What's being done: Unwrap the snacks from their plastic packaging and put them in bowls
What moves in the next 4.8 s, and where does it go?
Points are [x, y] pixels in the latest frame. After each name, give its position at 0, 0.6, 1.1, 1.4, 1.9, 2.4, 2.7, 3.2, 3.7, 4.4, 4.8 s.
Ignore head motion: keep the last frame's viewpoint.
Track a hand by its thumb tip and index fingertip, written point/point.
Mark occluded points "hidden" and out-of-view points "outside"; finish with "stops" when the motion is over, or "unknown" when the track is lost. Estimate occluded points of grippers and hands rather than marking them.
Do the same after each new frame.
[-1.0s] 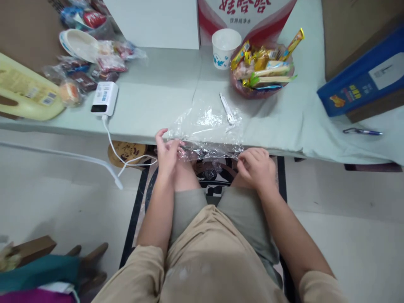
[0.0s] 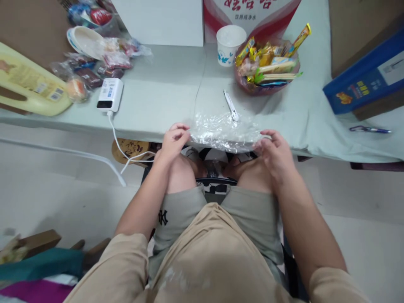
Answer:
clear plastic wrapper: [224, 135] [218, 132] [215, 135] [218, 135] [211, 130] [204, 153] [212, 165] [220, 175] [215, 180] [212, 186] [206, 176]
left hand: [188, 133]/[188, 140] [181, 125]/[182, 134] [185, 131]/[179, 124] [196, 127]/[193, 116] [200, 146]/[197, 154] [199, 163]/[193, 161] [200, 175]/[196, 169] [208, 173]/[204, 157] [205, 180]/[205, 180] [207, 187]/[207, 180] [198, 176]/[204, 173]
right hand: [261, 137]/[260, 133] [258, 135]/[264, 132] [246, 146]/[247, 131] [243, 148]/[243, 133] [241, 146]/[243, 134] [247, 159]/[250, 147] [217, 181]/[231, 147] [233, 174]/[244, 153] [230, 179]/[227, 179] [221, 186]/[221, 176] [228, 183]/[228, 175]

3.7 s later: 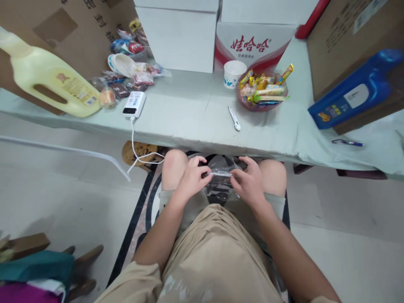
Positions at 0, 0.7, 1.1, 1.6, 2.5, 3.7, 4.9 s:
clear plastic wrapper: [220, 175] [218, 180] [213, 172] [215, 171] [223, 177] [227, 182] [218, 183]
left hand: [212, 175]/[211, 175] [214, 180]/[213, 176] [206, 171]/[211, 170] [205, 170]/[214, 167] [213, 179]/[218, 171] [216, 182]/[222, 175] [214, 186]/[216, 183]
right hand: [233, 175]/[231, 175] [226, 178]/[225, 173] [232, 178]/[232, 173] [227, 184]/[231, 181] [227, 181]/[229, 180] [230, 184]/[233, 184] [225, 179]/[229, 173]

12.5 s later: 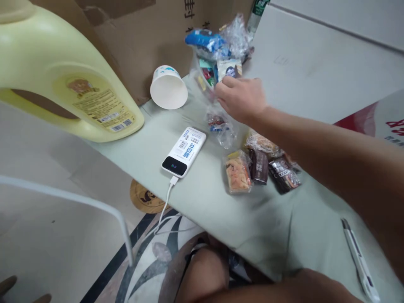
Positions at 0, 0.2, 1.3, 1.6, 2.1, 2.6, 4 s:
clear plastic bowl: [215, 72] [243, 68] [185, 71] stops
right hand: [220, 96]/[217, 99] [258, 101]/[264, 101] [228, 100]/[228, 83] outside outside outside outside

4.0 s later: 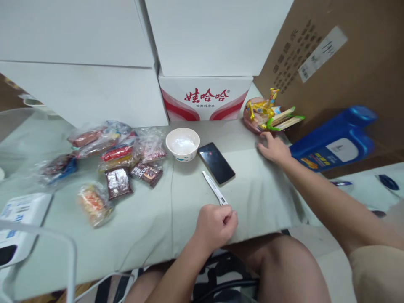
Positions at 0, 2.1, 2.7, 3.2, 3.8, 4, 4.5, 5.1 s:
clear plastic bowl: [19, 135] [223, 120] [249, 146] stops
black smartphone: [217, 163] [217, 163] [216, 164] [224, 169] [300, 190] [303, 188] [308, 190] [308, 190]
dark brown snack packet: [146, 173] [146, 173] [146, 173] [146, 173] [146, 173] [146, 173] [146, 173] [156, 187]
left hand: [233, 214]/[222, 225] [207, 236]/[209, 242] [220, 215]/[209, 228] [212, 218]/[198, 230] [220, 217]/[206, 229] [220, 215]/[207, 227] [220, 222]/[216, 232] [216, 238]/[214, 242]
right hand: [258, 144]/[262, 137] [237, 157]/[227, 148] [221, 181]/[224, 165] [232, 190]/[233, 171] [283, 202]/[280, 186] [286, 200]/[283, 185] [188, 189]/[177, 177] [166, 208]/[163, 201]

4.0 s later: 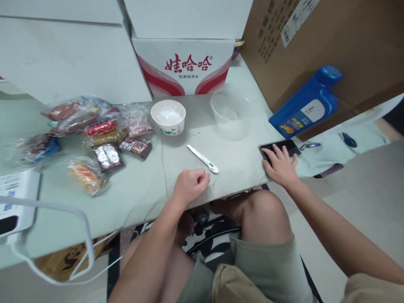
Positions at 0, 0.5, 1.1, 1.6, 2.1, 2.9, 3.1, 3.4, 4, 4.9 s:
clear plastic bowl: [230, 112] [230, 112] [230, 112] [230, 112] [233, 110] [191, 176] [201, 161] [202, 163] [205, 154] [204, 155]
dark brown snack packet: [136, 147] [136, 147] [146, 158] [213, 148] [215, 147] [215, 147] [215, 147] [215, 147] [215, 147] hidden
small white paper cup with blue print: [169, 117] [169, 117] [169, 117] [169, 117] [171, 118] [136, 182] [134, 180] [149, 164] stops
white utility knife: [203, 159] [203, 159] [203, 159] [203, 159] [203, 159] [203, 159] [203, 159] [203, 159] [233, 169] hidden
left hand: [207, 175]/[196, 184] [207, 180]/[205, 189] [204, 192]/[203, 196] [197, 176]/[187, 188] [179, 136]/[178, 127] [146, 203]/[137, 188] [149, 202]/[135, 187] [162, 193]/[149, 176] [198, 188]/[189, 166] [203, 203]/[201, 201]
right hand: [264, 161]/[263, 150] [175, 153]/[164, 144] [157, 174]/[154, 170] [214, 158]/[215, 159] [232, 131]/[230, 120] [203, 202]/[198, 203] [212, 188]/[206, 186] [231, 172]/[229, 164] [239, 174]/[239, 175] unknown

